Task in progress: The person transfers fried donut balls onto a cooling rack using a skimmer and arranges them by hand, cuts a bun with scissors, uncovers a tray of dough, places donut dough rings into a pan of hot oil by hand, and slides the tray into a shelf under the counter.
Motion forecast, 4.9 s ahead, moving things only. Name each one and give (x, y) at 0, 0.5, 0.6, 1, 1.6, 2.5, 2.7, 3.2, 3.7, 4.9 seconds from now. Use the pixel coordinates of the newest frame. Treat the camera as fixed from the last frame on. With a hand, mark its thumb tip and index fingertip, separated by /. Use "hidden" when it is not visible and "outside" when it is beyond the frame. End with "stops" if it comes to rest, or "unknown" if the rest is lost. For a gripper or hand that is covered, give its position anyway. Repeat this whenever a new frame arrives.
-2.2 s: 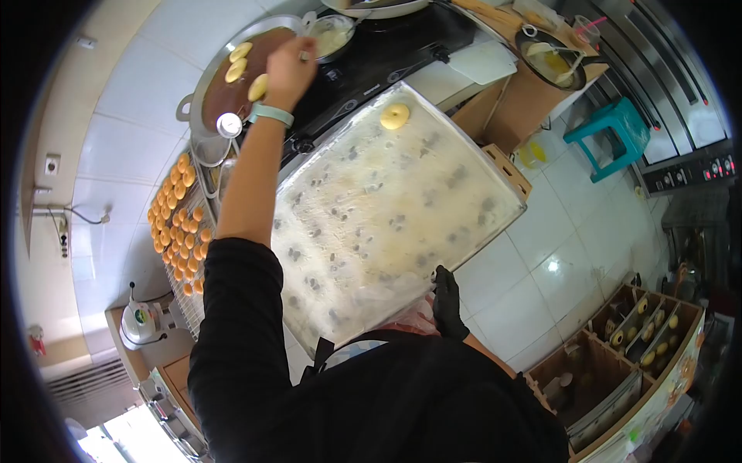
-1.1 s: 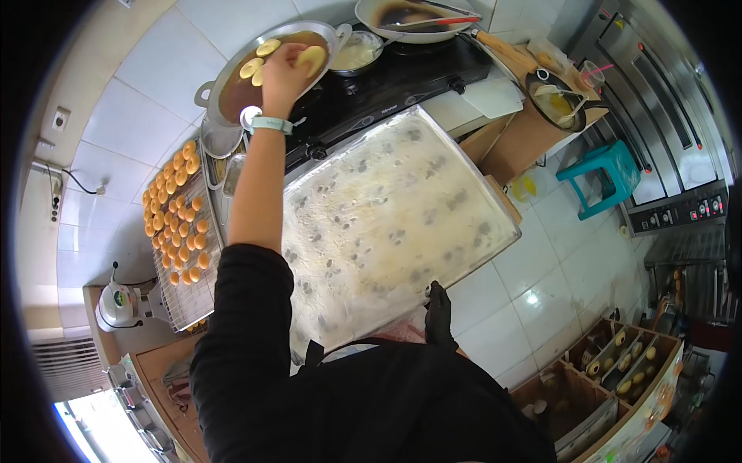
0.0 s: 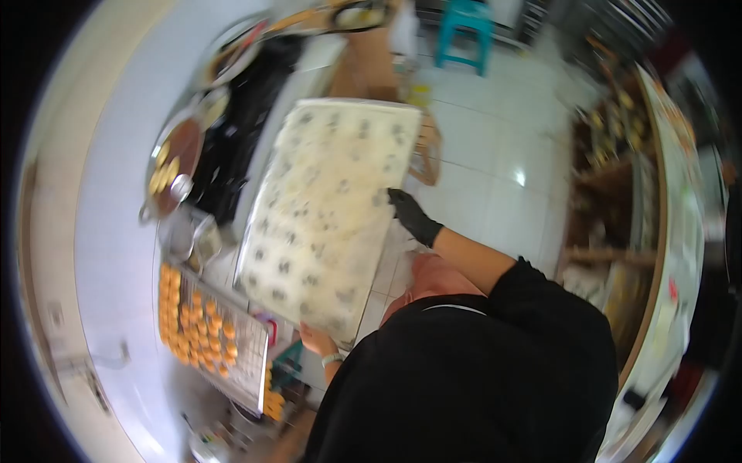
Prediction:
large floured baking tray with dark spots: (328, 214) (409, 200) (471, 179) (568, 142) (597, 139) (646, 199) stops
clear plastic sheet: (423, 254) (447, 261) (489, 251) (550, 211) (576, 202) (583, 433) (592, 448) (595, 446) (595, 446) hidden
metal tray of shaped dough: (621, 303) (621, 303) (621, 303) (621, 303) (621, 303) (620, 297) (611, 295) (610, 293) (608, 290) (322, 298)
left hand: (305, 324)/(303, 324) (315, 285)/(319, 286) (353, 249)/(358, 254) (471, 143)/(465, 158) (556, 128)/(545, 132) (600, 285)/(587, 282) (596, 285)/(586, 286) (593, 273)/(583, 281) (555, 273)/(542, 283) (303, 346)/(320, 351)
right hand: (389, 191)/(383, 198) (478, 239)/(471, 231) (523, 238)/(516, 230) (601, 206)/(594, 200) (618, 223)/(607, 223) (596, 459)/(596, 455) outside outside (590, 331)/(583, 317) (428, 270)/(416, 268)

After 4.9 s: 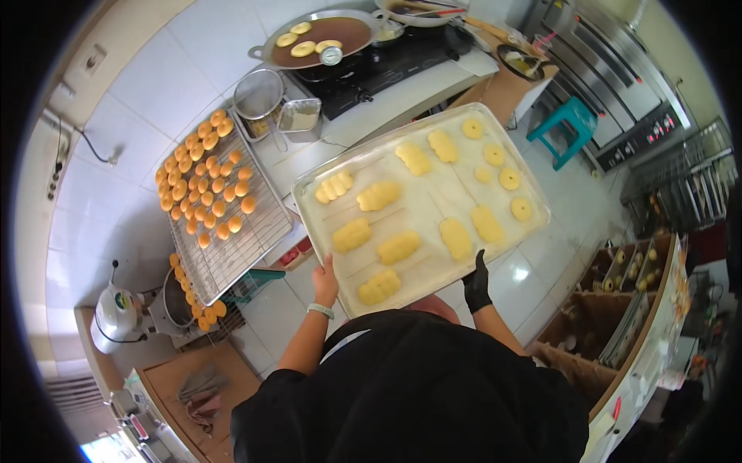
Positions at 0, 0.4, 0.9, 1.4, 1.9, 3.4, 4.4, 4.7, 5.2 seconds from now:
metal tray of shaped dough: (420, 206) (397, 174) (412, 156) (415, 153) (415, 155) (422, 153) (421, 159) (422, 156) (424, 149)
small dough ball: (482, 175) (482, 175) (482, 175) (449, 130) (387, 15) (397, 16) stops
donut dough ring: (473, 128) (473, 128) (473, 128) (473, 128) (473, 128) (444, 77) (409, 7) stops
donut dough ring: (494, 155) (494, 155) (494, 155) (494, 155) (494, 155) (494, 155) (494, 155) (458, 102) (447, 23)
left hand: (329, 253)/(336, 270) (321, 235)/(332, 250) (426, 141)/(416, 127) (450, 134)/(449, 124) (380, 28)/(376, 19) (434, 88)/(437, 84) (452, 100)/(447, 92) (451, 113)/(448, 106) (422, 40)/(420, 32)
right hand: (483, 251)/(467, 247) (463, 198)/(452, 201) (460, 192)/(448, 201) (462, 193)/(451, 203) (463, 187)/(453, 197) (463, 188)/(455, 195) (461, 200)/(453, 208) (463, 196)/(454, 204) (466, 187)/(456, 195)

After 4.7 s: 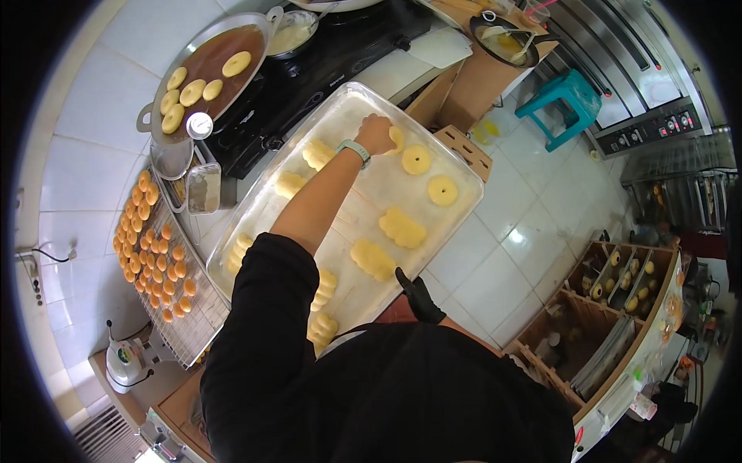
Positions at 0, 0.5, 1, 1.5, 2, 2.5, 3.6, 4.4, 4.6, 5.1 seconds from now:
metal tray of shaped dough: (348, 220) (344, 222) (344, 221) (350, 218) (344, 218) (344, 222) (352, 216) (343, 220) (344, 222) (327, 234)
donut dough ring: (392, 139) (307, 64) (269, 63) (227, 66) (227, 66) (227, 66) (227, 66) (227, 66) hidden hidden
donut dough ring: (416, 160) (416, 160) (416, 160) (419, 158) (403, 140) (217, 91) (204, 80) (204, 80) (204, 80) hidden
donut dough ring: (442, 190) (442, 190) (442, 190) (442, 190) (442, 190) (442, 190) (450, 194) (227, 85) (212, 95) hidden
left hand: (391, 141)/(388, 129) (307, 67)/(303, 50) (249, 49)/(251, 37) (421, 162)/(412, 142) (401, 144)/(398, 127) (212, 80)/(214, 69) (451, 195)/(453, 185) (217, 75)/(218, 63) (182, 114)/(174, 102) (275, 341)/(274, 343)

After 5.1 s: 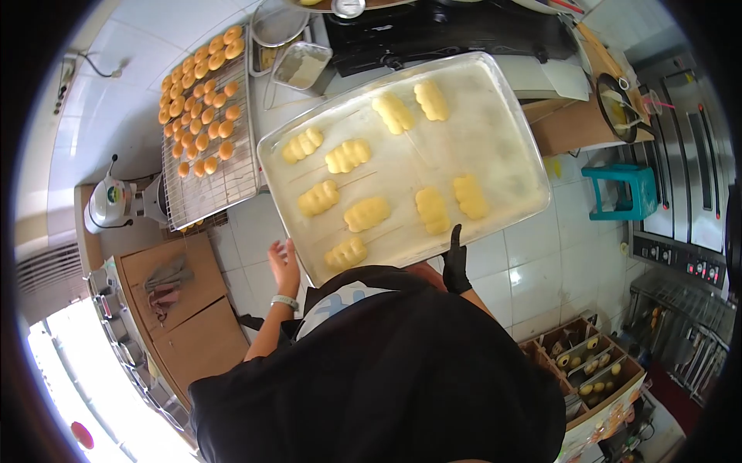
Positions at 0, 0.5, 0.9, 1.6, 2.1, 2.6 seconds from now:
metal tray of shaped dough: (400, 168) (396, 189) (425, 262) (475, 390) (481, 395) (482, 413)
left hand: (290, 241)/(285, 243) (290, 234)/(293, 245) (312, 239)/(314, 241) (443, 342)/(436, 334) (449, 363)/(442, 354) (466, 402)/(461, 389)
right hand: (457, 231)/(441, 247) (447, 251)/(426, 262) (407, 311)/(420, 307) (430, 411)/(430, 395) (443, 421)/(442, 405) (406, 422)/(405, 408)

